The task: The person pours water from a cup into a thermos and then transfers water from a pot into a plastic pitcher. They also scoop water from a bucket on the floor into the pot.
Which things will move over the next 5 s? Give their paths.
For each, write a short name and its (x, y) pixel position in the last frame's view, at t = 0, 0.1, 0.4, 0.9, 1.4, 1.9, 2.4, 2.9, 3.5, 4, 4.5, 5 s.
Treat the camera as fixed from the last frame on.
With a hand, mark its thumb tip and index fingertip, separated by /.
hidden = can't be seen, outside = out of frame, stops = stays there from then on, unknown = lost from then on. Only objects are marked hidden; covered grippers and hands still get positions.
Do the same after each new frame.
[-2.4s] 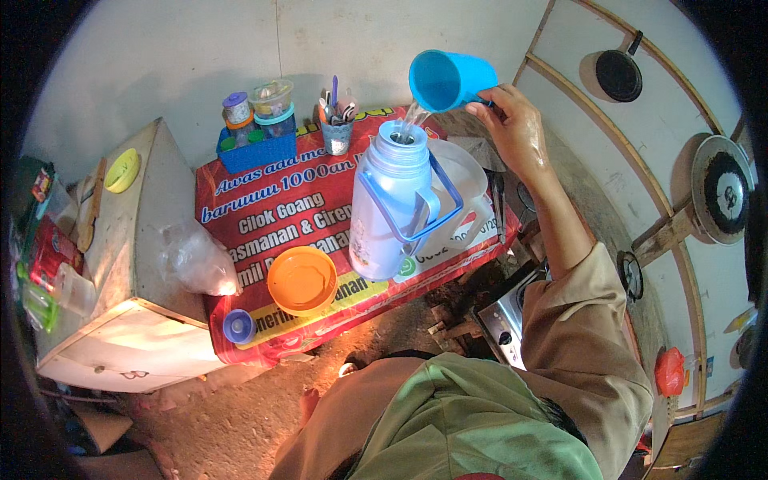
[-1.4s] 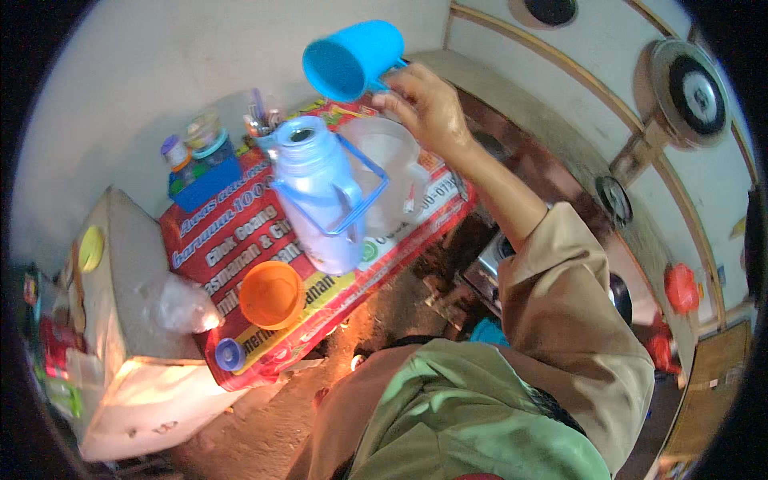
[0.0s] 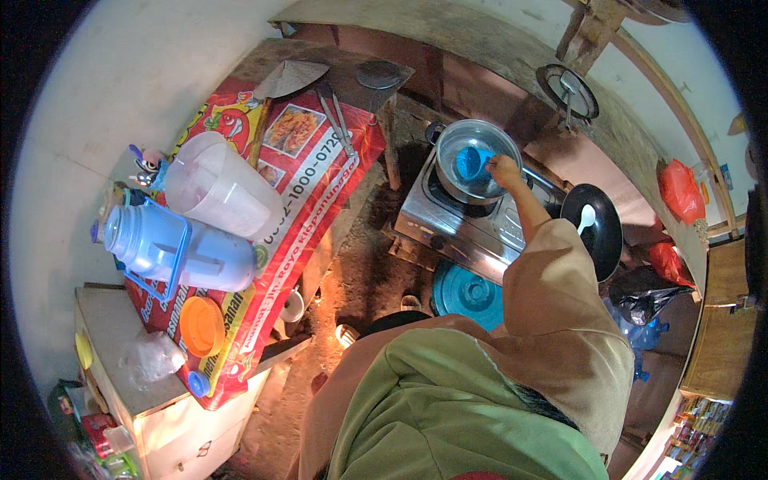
blue plastic cup with handle: (474, 164) (477, 159) (480, 150) (445, 91) (196, 112) (115, 178) (114, 184) (106, 183) (101, 174) (91, 177) (86, 180) (84, 186)
right hand: (487, 168)/(490, 168) (488, 164)/(490, 165) (500, 155)/(498, 156) (490, 100)/(487, 104) (220, 80)/(228, 87) (113, 160)/(133, 155) (111, 177)/(129, 158) (106, 180)/(122, 157) (105, 174)/(114, 146) (98, 183)/(105, 155) (98, 186)/(101, 166) (101, 196)/(97, 177)

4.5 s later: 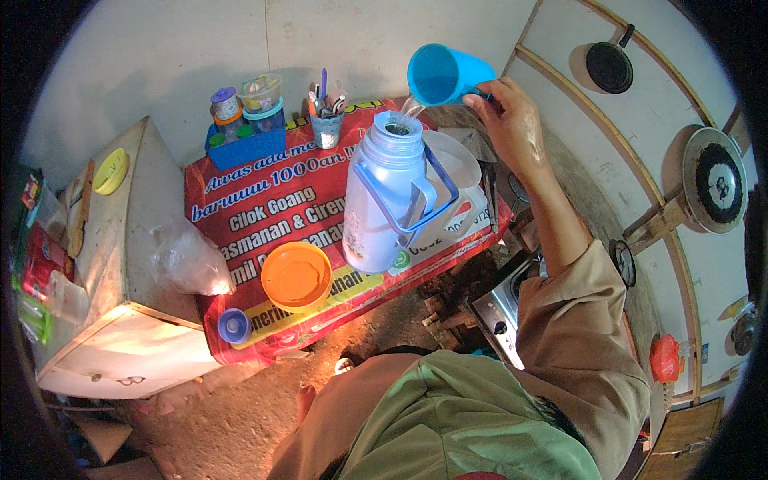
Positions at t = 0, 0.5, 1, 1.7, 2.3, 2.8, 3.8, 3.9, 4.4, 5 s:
blue plastic cup with handle: (450, 76) (448, 76) (420, 76) (570, 265) (557, 286) (545, 286) (565, 186) (542, 158) (458, 108) (441, 99)
left hand: (312, 387)/(314, 390) (311, 387)/(313, 389) (311, 387)/(313, 389) (316, 380)/(317, 381) (335, 378)/(334, 377) (332, 381)/(331, 381) (319, 371)/(320, 376) (313, 378)/(313, 383) (310, 385)/(311, 389) (310, 385)/(311, 389)
right hand: (468, 99)/(477, 92) (462, 106)/(472, 93) (437, 135)/(444, 122) (573, 270)/(577, 271) (557, 297)/(557, 293) (552, 292)/(554, 294) (595, 200)/(587, 202) (579, 171)/(571, 174) (491, 111)/(488, 120) (471, 111)/(476, 111)

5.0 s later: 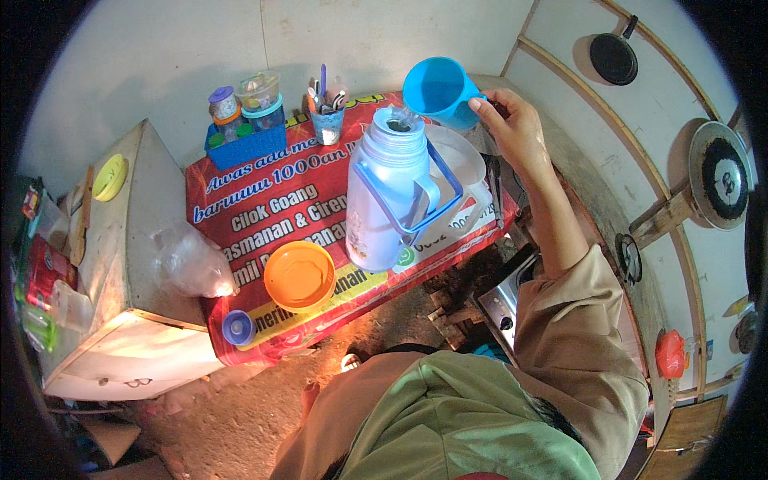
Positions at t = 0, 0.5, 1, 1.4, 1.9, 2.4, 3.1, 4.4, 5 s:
blue plastic cup with handle: (442, 92) (446, 81) (449, 74) (450, 68) (441, 64) (423, 77) (567, 271) (561, 281) (593, 214)
left hand: (316, 383)/(317, 386) (316, 383)/(318, 386) (316, 383)/(317, 388) (316, 382)/(317, 387) (316, 384)/(317, 388) (318, 383)/(318, 388) (326, 374)/(326, 376) (335, 379)/(333, 379) (327, 369)/(327, 370)
right hand: (473, 105)/(479, 104) (474, 97)/(483, 93) (473, 94)/(484, 87) (471, 92)/(482, 84) (461, 94)/(471, 83) (446, 136)/(454, 122) (570, 275)/(573, 275) (569, 285)/(568, 288) (612, 231)/(607, 233)

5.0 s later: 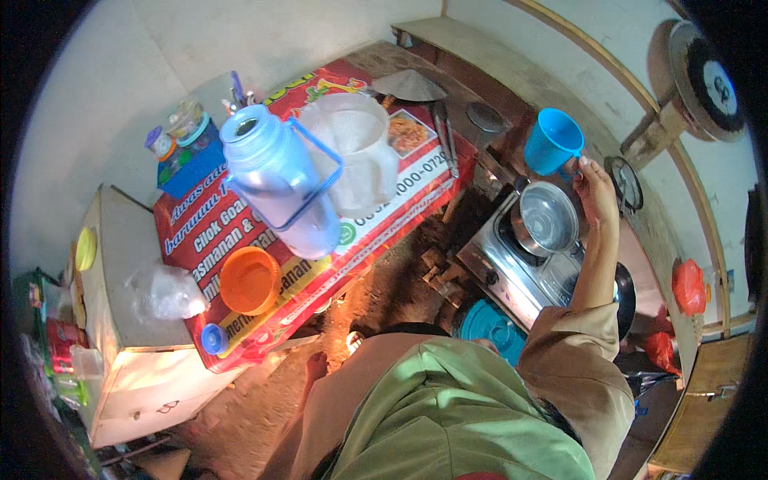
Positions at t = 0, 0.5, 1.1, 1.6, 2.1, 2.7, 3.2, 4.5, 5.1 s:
blue plastic cup with handle: (553, 142) (370, 61) (284, 73) (272, 66) (270, 57) (261, 55) (252, 56) (547, 229) (542, 232)
left hand: (325, 354)/(326, 355) (316, 367)/(318, 369) (317, 369)/(319, 372) (320, 369)/(321, 369) (319, 368)/(320, 368) (318, 368)/(321, 371) (319, 369)/(322, 372) (335, 353)/(337, 356) (336, 364)/(336, 365)
right hand: (582, 159)/(577, 163) (420, 55)/(417, 68) (311, 71)/(327, 66) (296, 73)/(316, 59) (294, 69)/(312, 52) (286, 73)/(294, 56) (281, 89)/(286, 71) (554, 233)/(554, 231) (550, 231)/(551, 231)

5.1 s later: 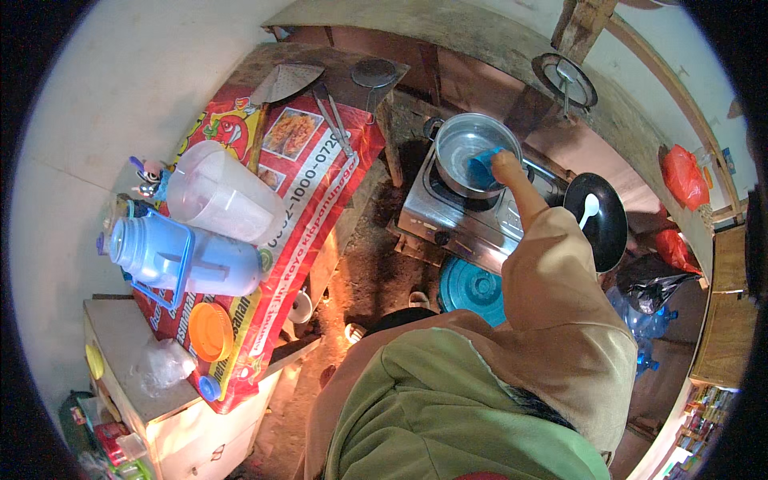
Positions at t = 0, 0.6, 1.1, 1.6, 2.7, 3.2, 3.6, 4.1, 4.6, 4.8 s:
blue plastic cup with handle: (485, 168) (486, 141) (355, 73) (139, 165) (105, 192) (100, 190) (92, 195) (89, 202) (89, 211) (93, 205)
left hand: (333, 366)/(334, 366) (325, 359)/(327, 359) (319, 363)/(322, 363) (322, 375)/(326, 377) (320, 377)/(323, 376) (319, 378)/(323, 378) (322, 377)/(327, 377) stops
right hand: (493, 164)/(496, 163) (508, 146)/(506, 149) (408, 61)/(406, 72) (142, 143)/(160, 145) (112, 196)/(120, 170) (110, 196)/(113, 171) (104, 202)/(106, 181) (104, 211)/(100, 193) (120, 224)/(110, 216) (132, 219)/(122, 207)

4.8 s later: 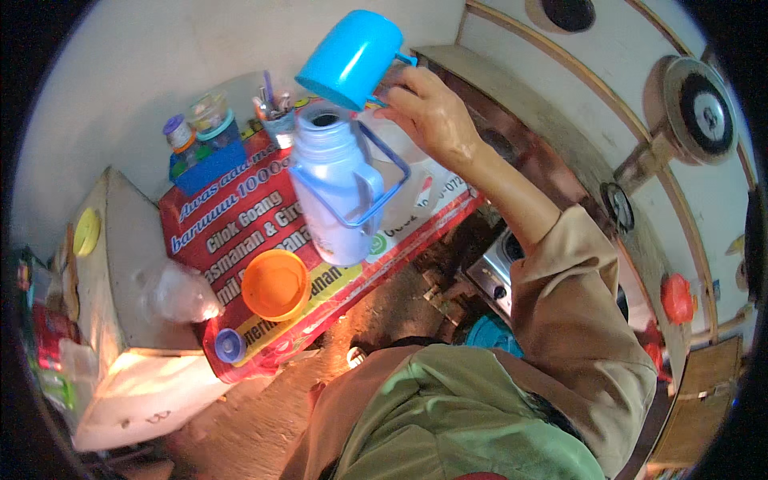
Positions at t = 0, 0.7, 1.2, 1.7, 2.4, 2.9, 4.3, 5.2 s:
blue plastic cup with handle: (349, 60) (552, 237) (547, 246) (537, 247) (569, 177) (446, 80) (350, 57) (346, 56)
left hand: (324, 383)/(323, 384) (332, 368)/(331, 368) (339, 377)/(336, 379) (345, 372)/(344, 380) (335, 368)/(336, 370) (321, 381)/(322, 383) stops
right hand: (386, 114)/(394, 96) (558, 242)/(561, 241) (555, 250)/(554, 247) (549, 250)/(551, 248) (594, 189)/(589, 192) (498, 84)/(488, 93) (385, 79)/(396, 65) (373, 91)/(381, 74)

